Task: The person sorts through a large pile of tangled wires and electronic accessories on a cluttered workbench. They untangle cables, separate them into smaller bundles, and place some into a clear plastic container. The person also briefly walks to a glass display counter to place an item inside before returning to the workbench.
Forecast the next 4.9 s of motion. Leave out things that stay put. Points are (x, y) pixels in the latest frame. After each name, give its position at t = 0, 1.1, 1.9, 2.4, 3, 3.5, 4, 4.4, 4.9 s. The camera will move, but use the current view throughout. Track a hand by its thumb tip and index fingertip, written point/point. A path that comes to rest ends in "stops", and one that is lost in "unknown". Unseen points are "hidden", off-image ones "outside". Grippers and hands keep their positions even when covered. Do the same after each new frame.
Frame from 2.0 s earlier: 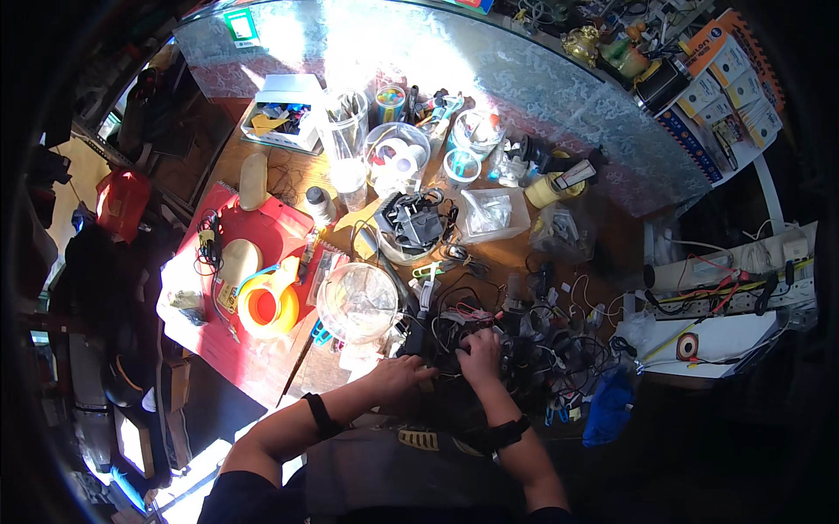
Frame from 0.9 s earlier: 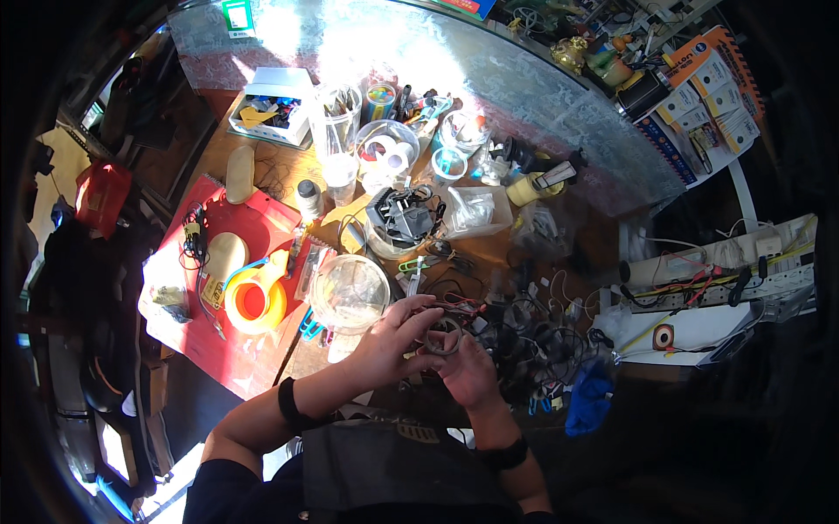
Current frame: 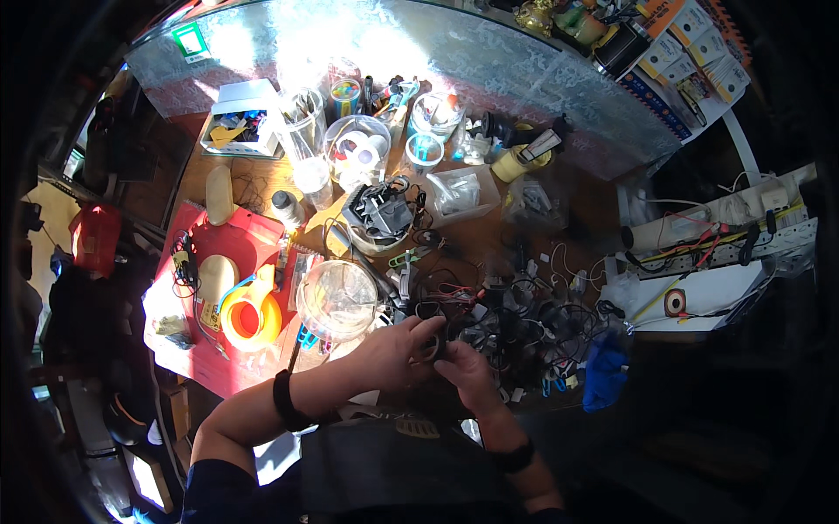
small clear tape roll: (430, 347) (331, 241) hidden hidden hidden hidden hidden hidden hidden
round clear plastic container: (337, 300) (337, 300) (340, 312) (322, 294) (330, 301) (331, 322) (335, 331) (334, 325) (312, 292)
coiled white cable with dark plug: hidden hidden (451, 307) (504, 338) (545, 365) (489, 363) (344, 329) (317, 307) (317, 307)
left hand: (428, 367)/(437, 314) (333, 256)/(335, 224) (314, 335)/(308, 317) (310, 321)/(291, 300) (296, 320)/(292, 299) (304, 335)/(292, 313) (308, 342)/(301, 318) (303, 338)/(298, 317) (275, 316)/(273, 298)
right hand: (439, 362)/(435, 353) (440, 342)/(435, 337) (453, 307)/(458, 288) (515, 346)/(525, 324) (536, 357)/(549, 343) (511, 362)/(511, 334) (338, 331)/(338, 305) (407, 321)/(403, 306) (496, 354)/(495, 347)

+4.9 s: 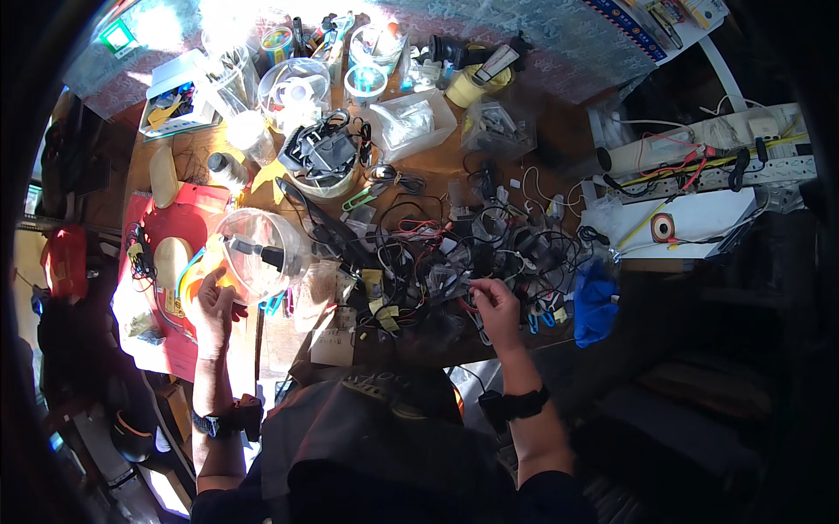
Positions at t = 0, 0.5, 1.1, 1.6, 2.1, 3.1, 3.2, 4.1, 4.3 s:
black cable bundle with yellow tape: (384, 314) (410, 317) (503, 301) (459, 317) (433, 331) (414, 311) (413, 313) (405, 315) (400, 316)
left hand: (230, 287)/(227, 269) (241, 276)/(242, 272) (236, 292)/(230, 273) (360, 329)/(364, 306) (408, 319)/(411, 271) (408, 275)/(430, 270) (408, 275)/(431, 271) (392, 273)/(421, 262) (386, 271)/(421, 257)
right hand: (473, 293)/(470, 285) (435, 317)/(442, 310) (536, 286)/(545, 284) (518, 292)/(515, 282) (494, 319)/(498, 299) (465, 302)/(468, 287) (465, 303)/(468, 289) (465, 305)/(476, 291) (466, 306)/(480, 294)

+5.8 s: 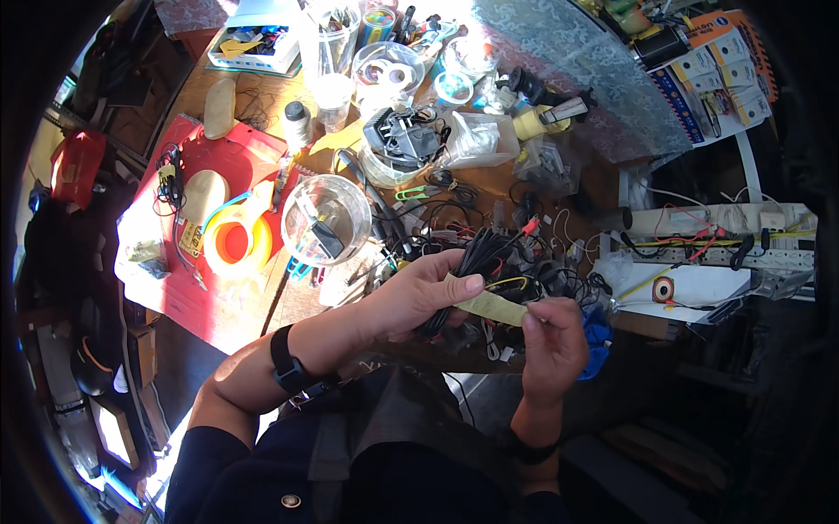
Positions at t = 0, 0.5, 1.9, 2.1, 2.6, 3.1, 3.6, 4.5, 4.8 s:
black cable bundle with yellow tape: (464, 286) (446, 288) (435, 312) (446, 300) (442, 283) (443, 290) (440, 300) (205, 322) (205, 306)
left hand: (484, 275)/(492, 272) (468, 278)/(481, 277) (444, 246)/(483, 276) (454, 249)/(445, 233) (453, 286)/(454, 282) (439, 295)/(455, 269) (433, 309)/(449, 274) (229, 303)/(227, 296) (215, 319)/(221, 266)
right hand: (525, 317)/(533, 308) (498, 310)/(497, 294) (447, 300)/(442, 285) (457, 296)/(454, 285) (452, 291)/(458, 285) (453, 292)/(465, 266) (445, 309)/(456, 283) (432, 307)/(423, 308) (422, 310)/(414, 312)

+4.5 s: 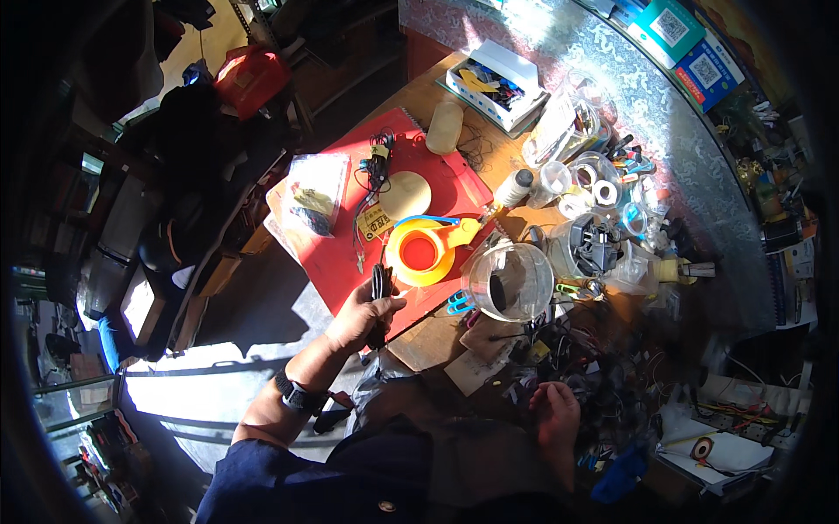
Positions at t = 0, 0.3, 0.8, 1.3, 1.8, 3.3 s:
black cable bundle with yellow tape: (380, 304) (410, 296) (429, 302) (432, 302) (368, 270) (417, 200)
left hand: (402, 300)/(396, 291) (404, 310)/(422, 268) (427, 328)/(430, 256) (434, 325)/(438, 258) (371, 266)/(368, 240) (480, 345)/(488, 342)
right hand: (553, 386)/(545, 384) (544, 385)/(536, 384) (546, 384)/(539, 382) (544, 385)/(536, 384) (540, 387)/(534, 385) (585, 415)/(598, 407)

